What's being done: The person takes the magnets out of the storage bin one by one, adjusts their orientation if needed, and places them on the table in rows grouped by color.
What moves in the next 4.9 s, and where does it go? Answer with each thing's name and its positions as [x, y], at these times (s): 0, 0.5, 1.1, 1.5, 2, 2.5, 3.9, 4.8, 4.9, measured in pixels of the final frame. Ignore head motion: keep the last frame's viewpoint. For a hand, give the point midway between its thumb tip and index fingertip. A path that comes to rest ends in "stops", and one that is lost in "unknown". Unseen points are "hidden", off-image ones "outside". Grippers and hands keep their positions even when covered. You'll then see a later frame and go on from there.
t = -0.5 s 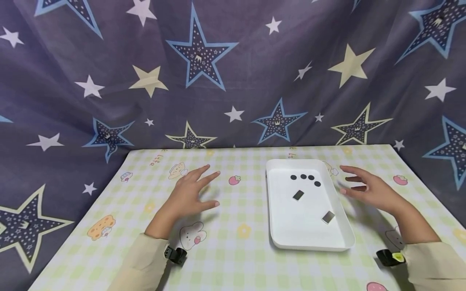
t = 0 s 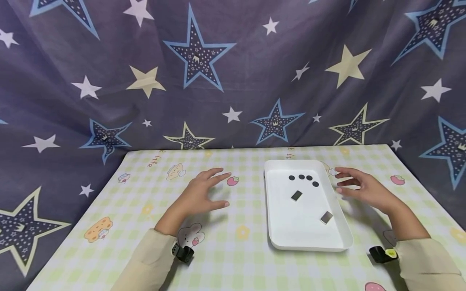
left hand: [225, 188] [232, 189] [243, 188] [249, 188] [260, 186] [269, 186] [289, 191] [291, 194] [291, 196]

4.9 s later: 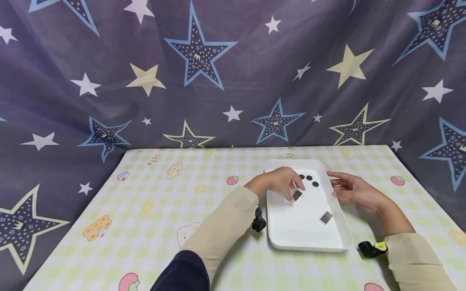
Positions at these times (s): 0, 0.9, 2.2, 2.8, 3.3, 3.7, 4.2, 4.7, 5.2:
rectangular silver magnet: [297, 195] [295, 197] [293, 192] [285, 185] [274, 180] [268, 179] [258, 180] [248, 180] [238, 179]
left hand: [291, 196] [290, 199] [288, 194] [280, 185] [270, 178] [264, 178] [253, 178] [242, 178] [232, 178]

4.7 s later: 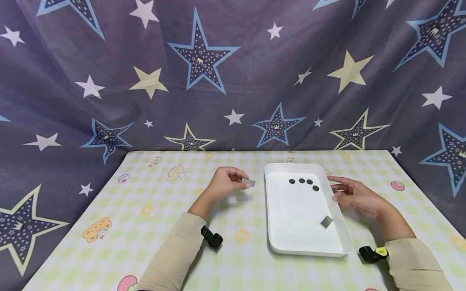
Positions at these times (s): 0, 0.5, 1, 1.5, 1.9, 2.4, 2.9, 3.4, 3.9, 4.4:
rectangular silver magnet: [248, 183] [239, 182] [234, 183] [232, 184] stops
left hand: [243, 181] [233, 180] [228, 182] [225, 183] [226, 185] [226, 185] [225, 186] [226, 184] [231, 182] [238, 184]

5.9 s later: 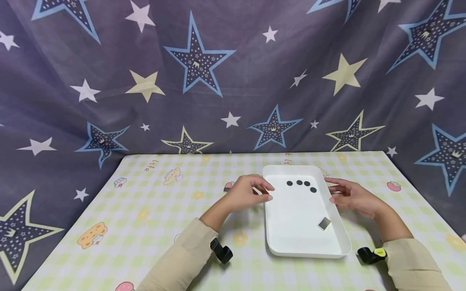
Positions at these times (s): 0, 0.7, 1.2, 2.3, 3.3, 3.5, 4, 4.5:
left hand: [266, 193] [282, 191] [294, 193] [309, 204] [315, 216] [316, 218] [317, 222] [313, 225]

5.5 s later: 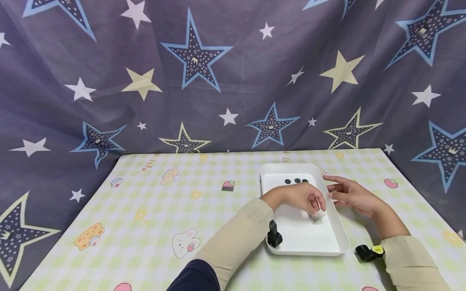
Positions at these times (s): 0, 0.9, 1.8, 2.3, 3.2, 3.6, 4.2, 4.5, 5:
rectangular silver magnet: [317, 215] [310, 198] [283, 186] [266, 183] [242, 181] [230, 182] [216, 184] [210, 182] [204, 182]
left hand: [312, 212] [303, 193] [278, 183] [260, 179] [238, 177] [226, 178] [211, 180] [204, 179] [199, 179]

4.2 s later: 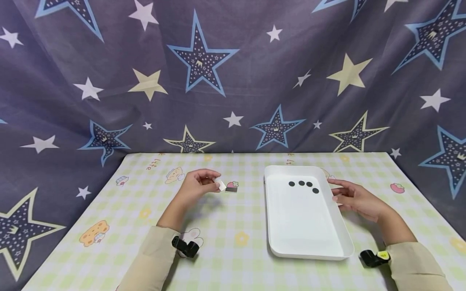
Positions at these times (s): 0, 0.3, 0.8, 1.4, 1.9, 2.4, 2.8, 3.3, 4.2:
rectangular silver magnet: [220, 184] [214, 183] [208, 182] [206, 184] [205, 188] stops
left hand: [215, 181] [209, 180] [203, 179] [201, 182] [200, 185] [199, 187] [199, 187] [200, 188] [200, 182]

